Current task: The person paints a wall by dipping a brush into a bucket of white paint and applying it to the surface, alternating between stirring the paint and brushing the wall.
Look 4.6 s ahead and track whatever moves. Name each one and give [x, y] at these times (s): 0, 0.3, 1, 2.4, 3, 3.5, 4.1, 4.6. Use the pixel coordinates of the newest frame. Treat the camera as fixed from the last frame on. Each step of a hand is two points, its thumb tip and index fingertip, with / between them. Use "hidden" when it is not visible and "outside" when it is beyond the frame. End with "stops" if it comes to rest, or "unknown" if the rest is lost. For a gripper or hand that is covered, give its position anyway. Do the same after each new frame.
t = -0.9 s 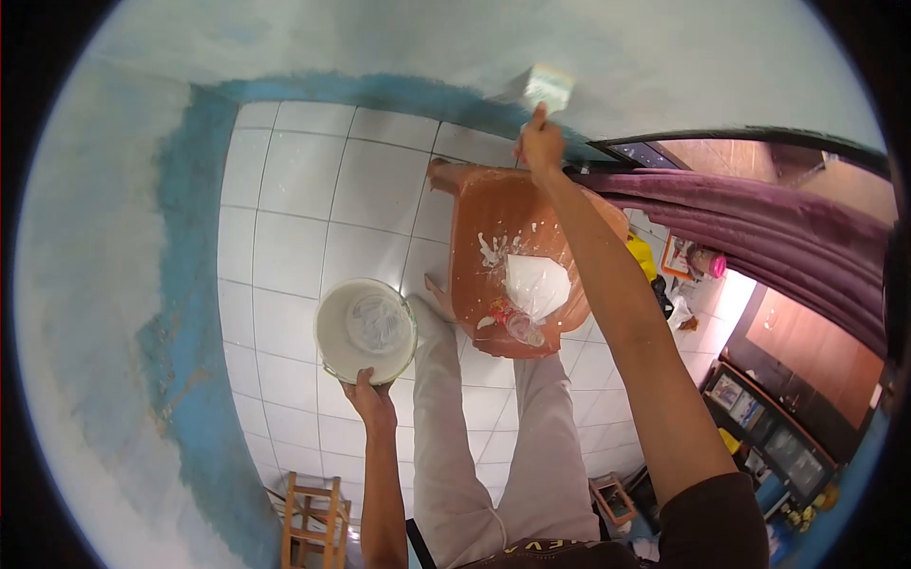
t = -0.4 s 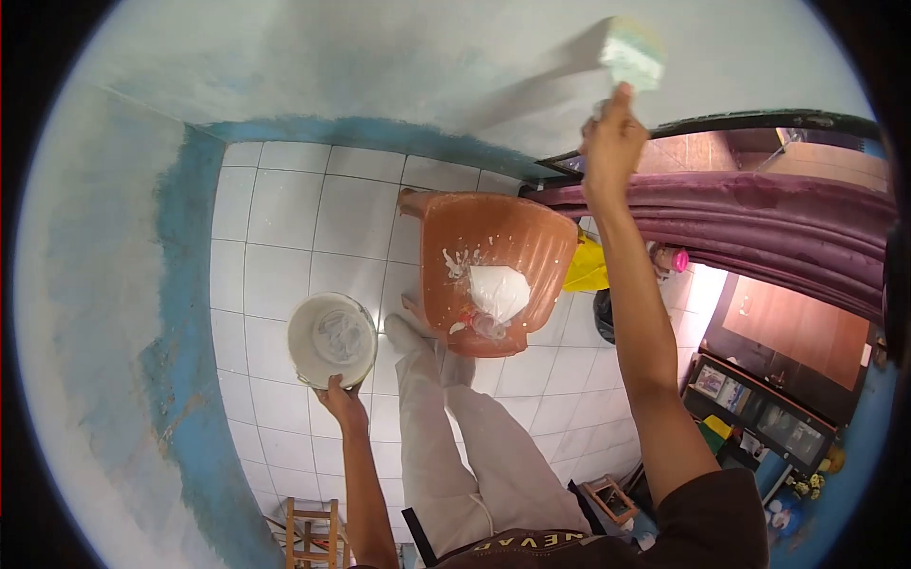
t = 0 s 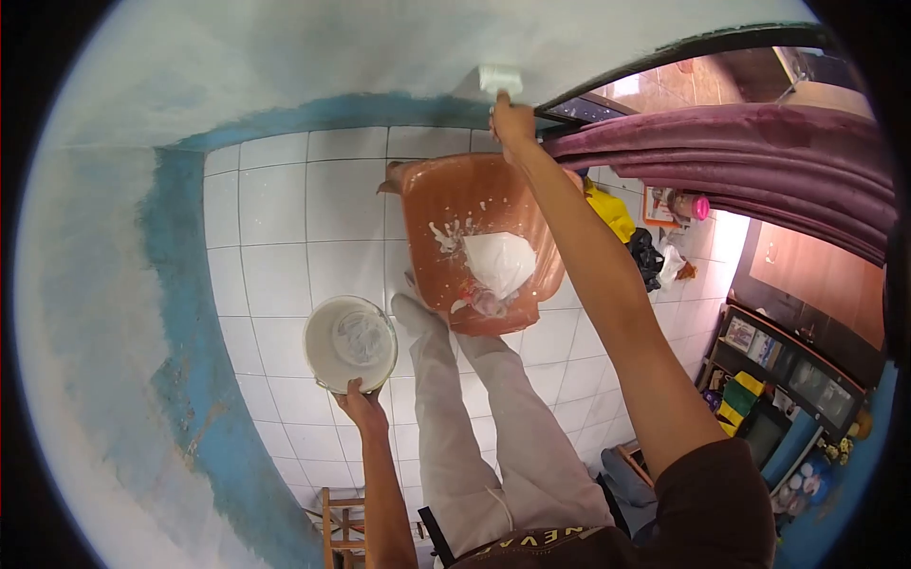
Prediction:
white plastic paint bucket: [350, 346] [370, 336] [400, 296] [389, 305] [396, 296] [398, 297] [404, 322] [395, 340]
wide paintbrush: [501, 88] [655, 51] [679, 72] [518, 100] [502, 109] [527, 86] [532, 85] [517, 94]
left hand: [359, 380]/[333, 368] [386, 372]/[354, 359] [419, 333]/[383, 323] [407, 340]/[374, 335] [413, 330]/[383, 327] [415, 330]/[386, 324] [421, 358]/[391, 351] [409, 381]/[374, 368]
right hand: [494, 93]/[488, 115] [643, 58]/[610, 91] [673, 82]/[649, 113] [515, 99]/[509, 118] [499, 115]/[491, 140] [526, 95]/[509, 124] [533, 87]/[527, 103] [517, 98]/[513, 130]

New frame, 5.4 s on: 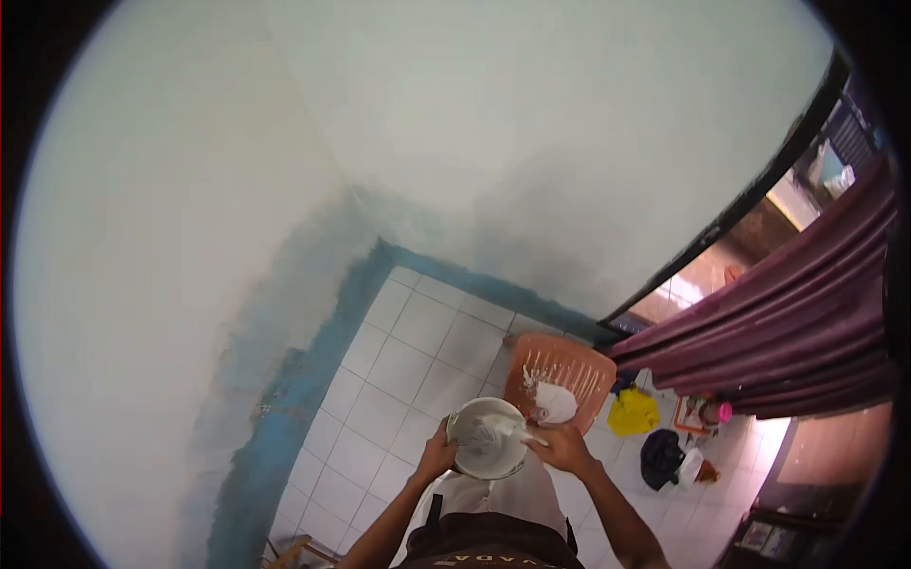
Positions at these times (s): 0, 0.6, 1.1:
white plastic paint bucket: [487, 438] [482, 473] [516, 493]
wide paintbrush: [518, 434] [489, 466] [524, 487]
left hand: [453, 436]/[447, 411] [455, 448]/[454, 426] [490, 483]/[481, 461]
right hand: [526, 439]/[527, 427] [510, 474]/[504, 459] [538, 496]/[527, 476]

